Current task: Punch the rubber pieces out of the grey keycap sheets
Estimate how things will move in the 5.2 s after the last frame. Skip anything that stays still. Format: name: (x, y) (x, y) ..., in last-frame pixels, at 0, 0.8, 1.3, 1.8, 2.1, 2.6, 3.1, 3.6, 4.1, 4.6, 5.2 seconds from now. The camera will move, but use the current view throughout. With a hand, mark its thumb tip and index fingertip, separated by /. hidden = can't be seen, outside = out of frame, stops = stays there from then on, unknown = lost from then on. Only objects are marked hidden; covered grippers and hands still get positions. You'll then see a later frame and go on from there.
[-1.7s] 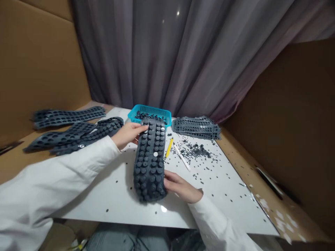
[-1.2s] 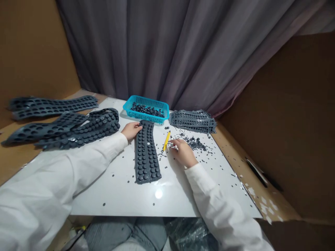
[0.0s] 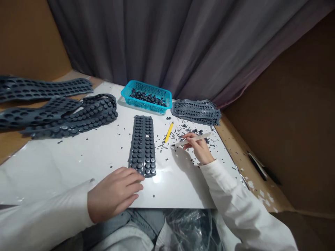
long white tweezers: (192, 140) (180, 191) (178, 200) (181, 185) (180, 184) (174, 185) (177, 175) (177, 175) (174, 183) (179, 159) (177, 160)
left hand: (137, 193)/(144, 192) (149, 204)/(157, 188) (149, 207)/(157, 188) (148, 206)/(157, 188) (148, 206)/(157, 188) (149, 208)/(157, 189) (148, 207)/(157, 189) (148, 209)/(157, 190) (148, 208)/(157, 190) (147, 194)/(154, 183) (150, 166)/(151, 164)
right hand: (187, 138)/(185, 139) (161, 180)/(160, 179) (160, 180)/(157, 183) (162, 175)/(161, 175) (161, 174)/(159, 175) (162, 164)/(159, 164) (160, 169)/(159, 169) (161, 169)/(159, 169) (159, 169)/(156, 170) (166, 155)/(166, 154) (162, 168)/(162, 168)

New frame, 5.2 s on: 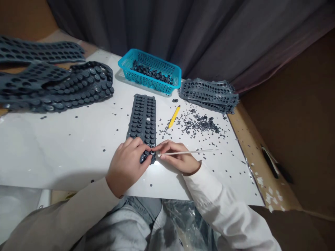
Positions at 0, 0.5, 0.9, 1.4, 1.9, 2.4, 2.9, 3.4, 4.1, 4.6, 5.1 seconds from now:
long white tweezers: (185, 152) (187, 152) (187, 159) (182, 175) (196, 152) (188, 160) (185, 175) (181, 182) (192, 155) (189, 161) (188, 173)
right hand: (162, 157)/(162, 157) (163, 157)/(163, 155) (162, 159)/(160, 159) (160, 157)/(153, 152) (172, 144)/(171, 143) (162, 158)/(162, 157) (160, 162)/(157, 163) (159, 162)/(153, 162) (169, 150)/(169, 149) (162, 159)/(162, 157) (162, 161)/(159, 162)

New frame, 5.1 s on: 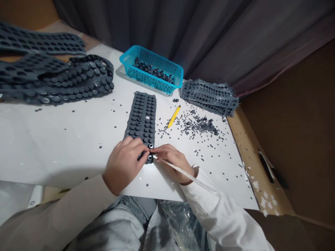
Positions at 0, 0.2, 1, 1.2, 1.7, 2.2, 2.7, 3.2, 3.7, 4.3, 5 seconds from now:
long white tweezers: (186, 174) (186, 177) (188, 166) (187, 168) (190, 162) (190, 160) (188, 160) (187, 165) (197, 146) (182, 158) (176, 173)
left hand: (147, 151)/(147, 154) (147, 151)/(147, 154) (147, 152)/(149, 151) (148, 152)/(149, 152) (147, 152)/(149, 151) (149, 151)/(149, 152) (148, 150)/(148, 152) (148, 150)/(148, 152) (146, 162)/(149, 161) (145, 161)/(145, 166) (143, 164)/(143, 170)
right hand: (160, 161)/(157, 162) (161, 159)/(156, 160) (160, 160)/(158, 159) (159, 161)/(158, 161) (163, 155)/(163, 154) (162, 158)/(162, 156) (160, 157)/(160, 156) (161, 154)/(158, 155) (173, 138)/(172, 137) (158, 149)/(156, 147) (160, 143)/(155, 142)

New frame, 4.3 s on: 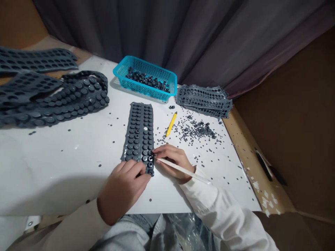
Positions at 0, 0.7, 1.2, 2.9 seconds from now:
long white tweezers: (183, 170) (179, 185) (183, 164) (184, 152)
left hand: (147, 175)/(147, 180) (144, 179)/(145, 184) (144, 179)/(147, 181) (148, 246)/(153, 226)
right hand: (159, 162)/(156, 161) (160, 155)/(155, 154) (158, 157)/(157, 155) (164, 145)/(164, 142)

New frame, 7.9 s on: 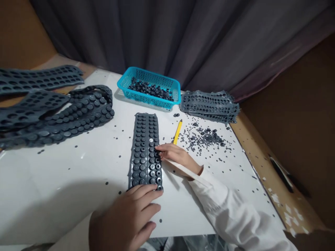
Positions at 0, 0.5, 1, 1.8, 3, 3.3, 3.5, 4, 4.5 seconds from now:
long white tweezers: (186, 171) (191, 151) (186, 154) (188, 154) (184, 175) (187, 157) (190, 152) (186, 159) (183, 174)
left hand: (153, 216)/(163, 210) (149, 220)/(162, 211) (149, 219)/(160, 216) (156, 150)/(156, 149) (155, 149)/(154, 149) (155, 150)/(155, 149) (155, 151)/(155, 148) (154, 150)/(154, 146) (154, 150)/(155, 145)
right hand: (164, 160)/(160, 160) (171, 144)/(168, 143) (165, 155)/(162, 154) (166, 155)/(164, 153) (164, 155)/(157, 155) (169, 147)/(166, 146) (170, 146)/(169, 143) (164, 154)/(161, 152) (162, 154)/(157, 152)

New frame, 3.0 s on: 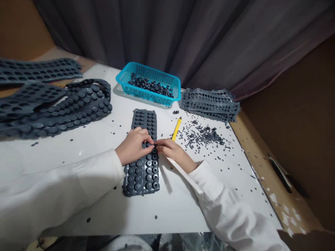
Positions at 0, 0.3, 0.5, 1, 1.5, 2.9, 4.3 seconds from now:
long white tweezers: (181, 172) (185, 153) (189, 149) (184, 155) (180, 170) (181, 144) (179, 130)
right hand: (161, 151)/(155, 151) (167, 143)/(164, 142) (168, 142)/(167, 139) (162, 150)/(159, 148) (160, 150)/(154, 149) (159, 139)/(157, 137) (162, 125)/(161, 124)

